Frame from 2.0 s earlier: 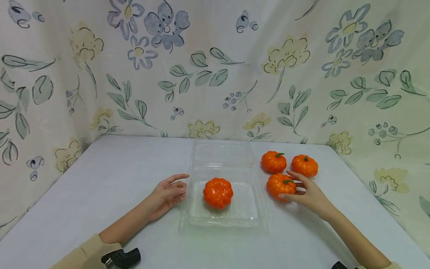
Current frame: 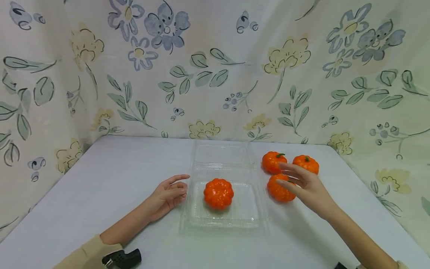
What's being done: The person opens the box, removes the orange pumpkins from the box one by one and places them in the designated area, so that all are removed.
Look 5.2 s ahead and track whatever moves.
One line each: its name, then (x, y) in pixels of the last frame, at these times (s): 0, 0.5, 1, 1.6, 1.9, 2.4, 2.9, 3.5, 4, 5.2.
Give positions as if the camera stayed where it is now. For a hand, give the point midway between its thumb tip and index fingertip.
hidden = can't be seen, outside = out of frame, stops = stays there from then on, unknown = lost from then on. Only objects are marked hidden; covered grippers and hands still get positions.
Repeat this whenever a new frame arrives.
right hand: (279, 174) (265, 171) (250, 171) (238, 174) (232, 176) (226, 183) (222, 187) (220, 188) (220, 190) (225, 198)

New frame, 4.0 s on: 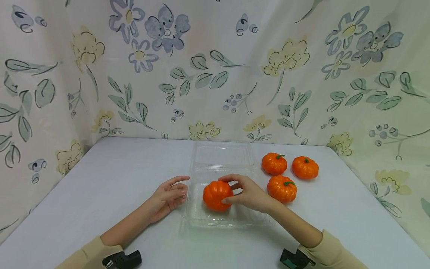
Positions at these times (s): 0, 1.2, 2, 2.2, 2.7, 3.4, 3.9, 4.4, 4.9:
small orange pumpkin: (218, 197) (224, 199) (219, 201) (218, 203) (217, 206) (223, 202) (227, 198) (230, 197) (234, 195)
right hand: (220, 192) (225, 199) (220, 191) (219, 193) (219, 201) (225, 198) (228, 195) (231, 194) (235, 192)

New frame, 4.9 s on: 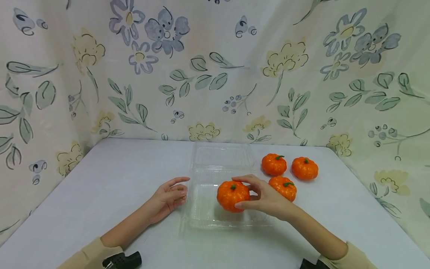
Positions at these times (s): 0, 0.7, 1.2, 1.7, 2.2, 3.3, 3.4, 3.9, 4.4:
small orange pumpkin: (233, 196) (242, 193) (250, 190) (259, 190) (267, 189) (279, 189) (279, 189) (285, 187) (295, 183)
right hand: (235, 192) (244, 190) (253, 188) (261, 188) (269, 188) (283, 188) (284, 187) (291, 185) (299, 181)

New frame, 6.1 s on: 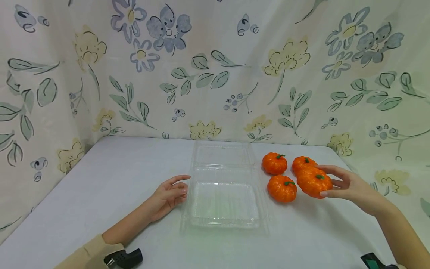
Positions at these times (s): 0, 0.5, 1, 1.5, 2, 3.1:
small orange pumpkin: (314, 182) (316, 185) (317, 187) (317, 192) stops
right hand: (320, 180) (321, 183) (322, 184) (322, 189) stops

